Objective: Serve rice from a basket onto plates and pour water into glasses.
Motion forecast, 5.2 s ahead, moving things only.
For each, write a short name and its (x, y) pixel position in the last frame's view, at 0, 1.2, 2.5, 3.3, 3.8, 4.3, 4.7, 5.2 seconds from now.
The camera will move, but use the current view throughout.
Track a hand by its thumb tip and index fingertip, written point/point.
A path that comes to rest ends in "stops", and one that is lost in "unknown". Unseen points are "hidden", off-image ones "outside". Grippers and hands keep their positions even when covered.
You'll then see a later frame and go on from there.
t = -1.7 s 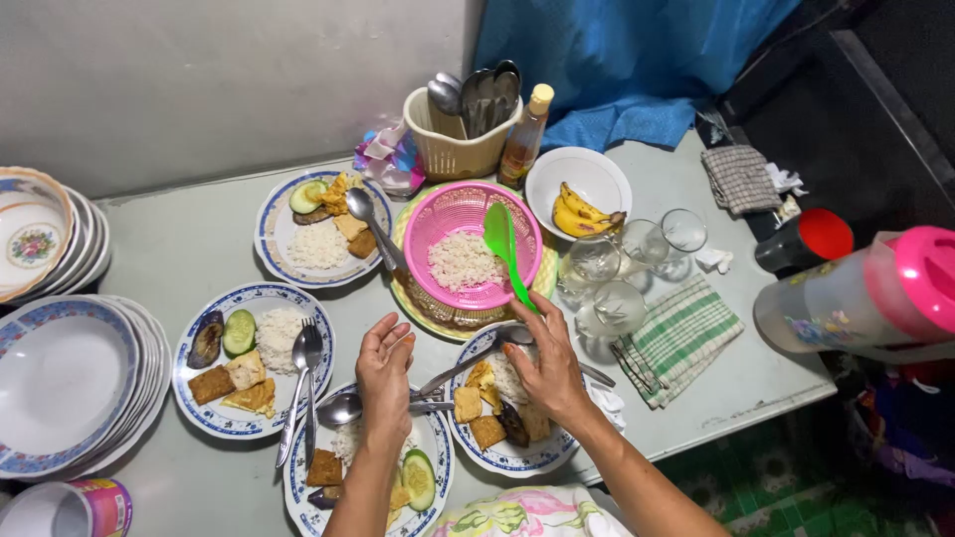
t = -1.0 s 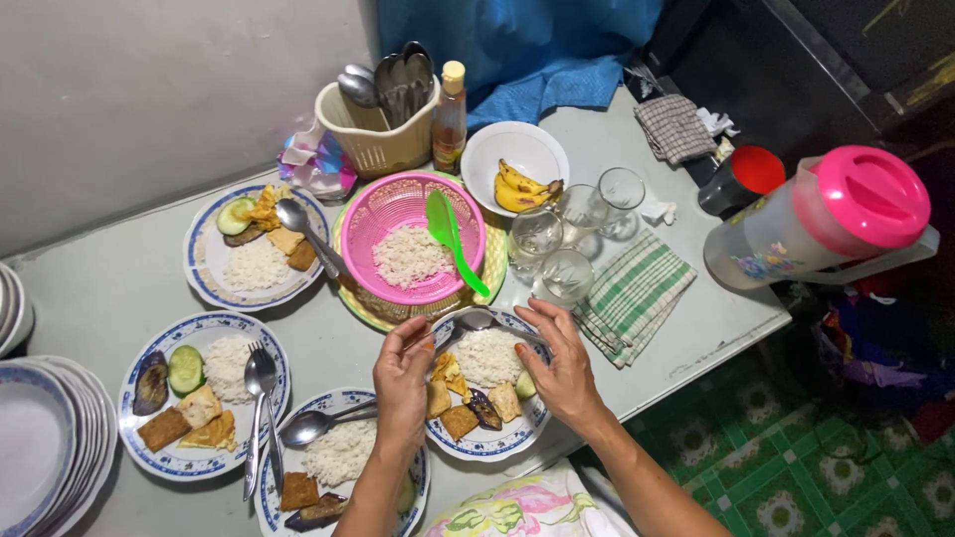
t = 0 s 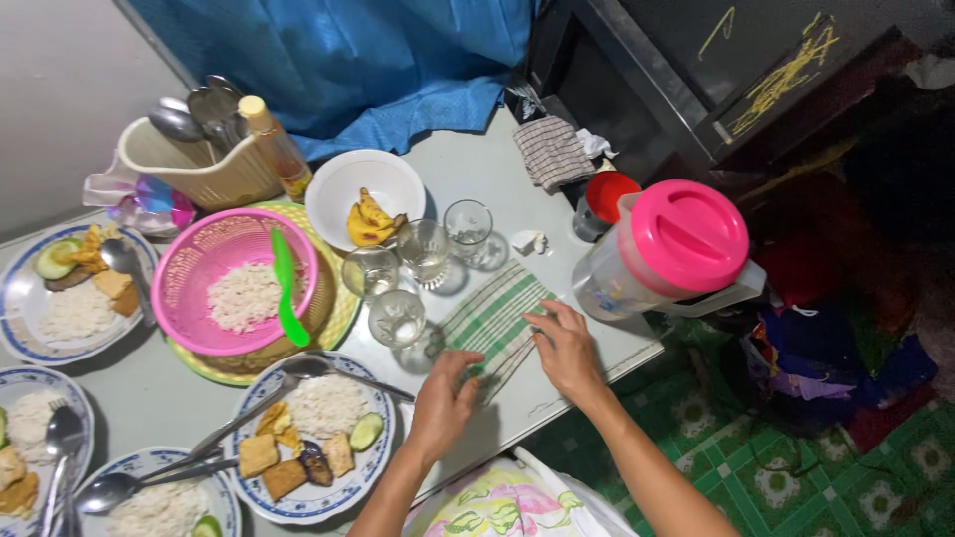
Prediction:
green and white striped cloth: (494, 327) (507, 338) (496, 345) (502, 370) stops
crumpled white tissue: (530, 242) (533, 237) (570, 203) stops
clear drinking glass: (398, 321) (398, 321) (398, 321) (429, 315) (484, 298) (515, 288) (514, 289) (509, 282)
clear drinking glass: (372, 274) (372, 274) (372, 274) (372, 274) (372, 274) (372, 274) (379, 278) (441, 316)
left hand: (475, 382)/(479, 357) (468, 367)/(473, 345) (385, 384)/(394, 366) (428, 347)/(423, 337) (479, 326)/(477, 316) (479, 302)/(458, 260) (393, 302)/(383, 301) (451, 345)/(443, 340)
right hand: (536, 338)/(526, 316) (526, 280)/(522, 249) (479, 386)/(458, 359) (467, 429)/(446, 385) (514, 367)/(522, 319) (528, 318)/(542, 263) (521, 327)/(518, 280) (520, 314)/(513, 276)

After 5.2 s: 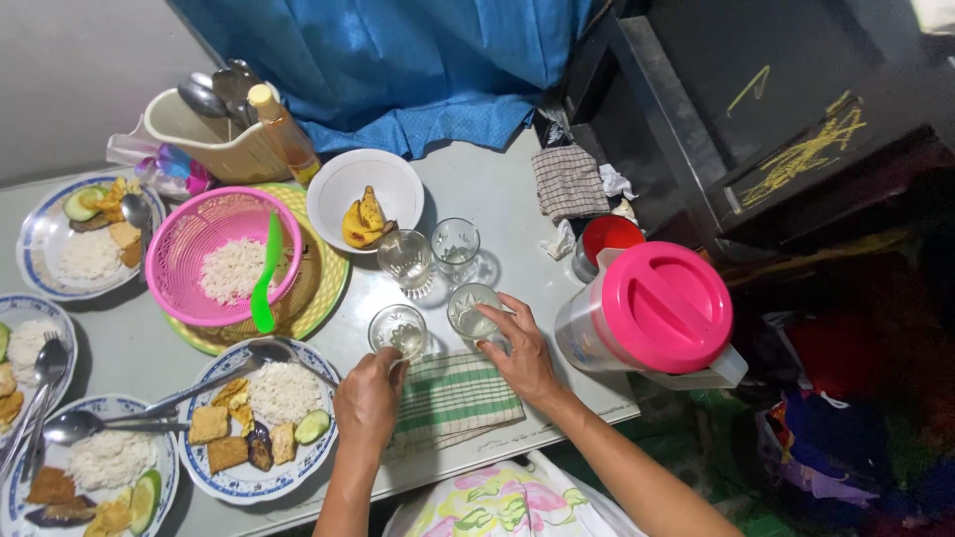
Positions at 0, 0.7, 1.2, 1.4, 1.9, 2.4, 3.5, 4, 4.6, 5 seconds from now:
clear drinking glass: (475, 313) (501, 307) stops
clear drinking glass: (398, 334) (429, 330) stops
plastic pitcher with pink lid: (649, 316) (649, 316) (674, 328) (681, 327) (643, 336) (602, 341) (597, 336) stops
left hand: (403, 365)/(397, 358) (553, 376)/(551, 298) (642, 381)/(626, 291) (640, 368)/(624, 294) (618, 374)/(586, 303) (563, 376)/(529, 320) (551, 365)/(519, 319) stops
right hand: (481, 347)/(480, 308) (721, 368)/(759, 346) (744, 371)/(720, 376) (734, 384)/(726, 420) (718, 361)/(725, 389) (648, 345)/(671, 370) (629, 334)/(643, 349) (632, 329)/(640, 336) (638, 333)/(645, 340) (637, 335)/(645, 342)

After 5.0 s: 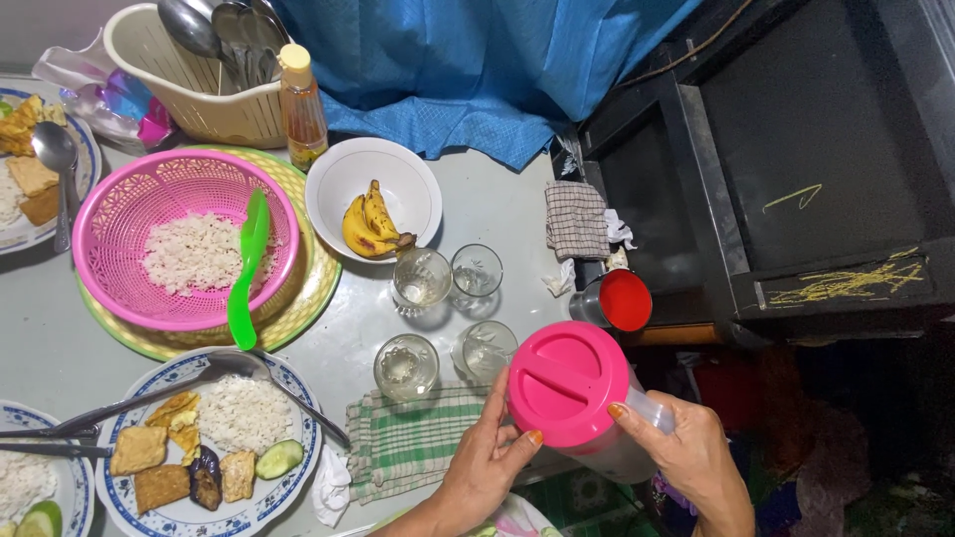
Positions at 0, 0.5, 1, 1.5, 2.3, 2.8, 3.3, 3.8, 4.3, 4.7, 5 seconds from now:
right hand: (619, 409)/(620, 413) (619, 410)/(624, 418) (618, 411)/(624, 420) (618, 413)/(624, 423) (619, 417)/(627, 432) (616, 415)/(624, 434) (610, 412)/(618, 425) (613, 416)/(616, 421) stops

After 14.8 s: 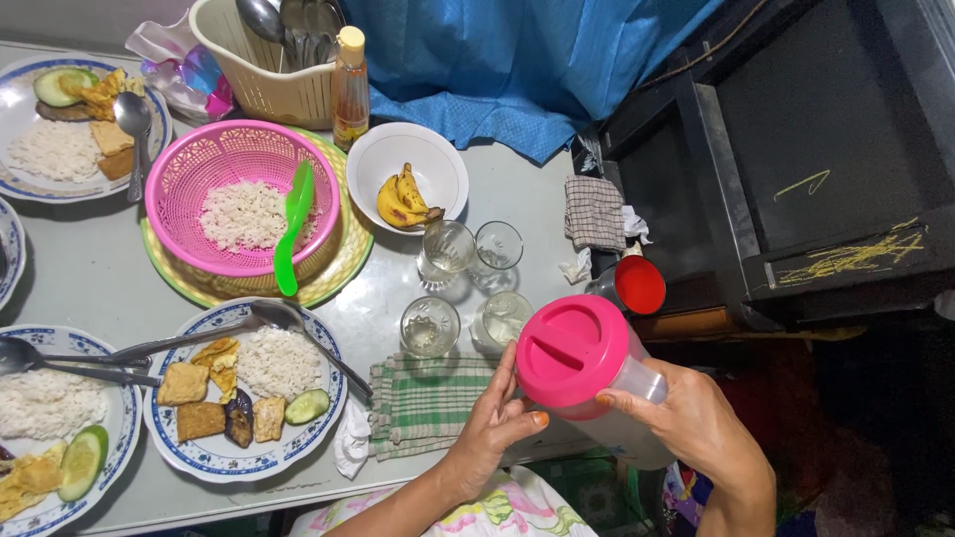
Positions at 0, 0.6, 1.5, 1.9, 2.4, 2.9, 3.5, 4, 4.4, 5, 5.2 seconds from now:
clear drinking glass: (503, 322) (503, 322) (503, 322) (503, 322) (503, 322) (503, 322) (503, 322) (503, 322) (501, 340) (498, 341) (500, 348)
plastic pitcher with pink lid: (591, 371) (591, 372) (593, 371) (610, 364) (635, 359) (635, 367) (663, 392) stops
left hand: (540, 418)/(514, 341) (539, 418)/(513, 342) (541, 416)/(515, 338) (568, 432)/(541, 331) (585, 460)/(582, 363) (511, 411)/(523, 385) (485, 418)/(487, 366) (490, 399)/(473, 351) (494, 372)/(467, 325) (472, 341)/(470, 315) (473, 352)/(472, 321)
right hand: (601, 392)/(616, 379) (601, 393)/(618, 381) (611, 397)/(618, 379) (679, 373)/(671, 393) (724, 392)/(705, 409) (738, 403)/(708, 408) (672, 478)/(710, 462) (504, 400)/(550, 354) (477, 374)/(528, 317) (472, 363)/(510, 313) (473, 372)/(515, 317)

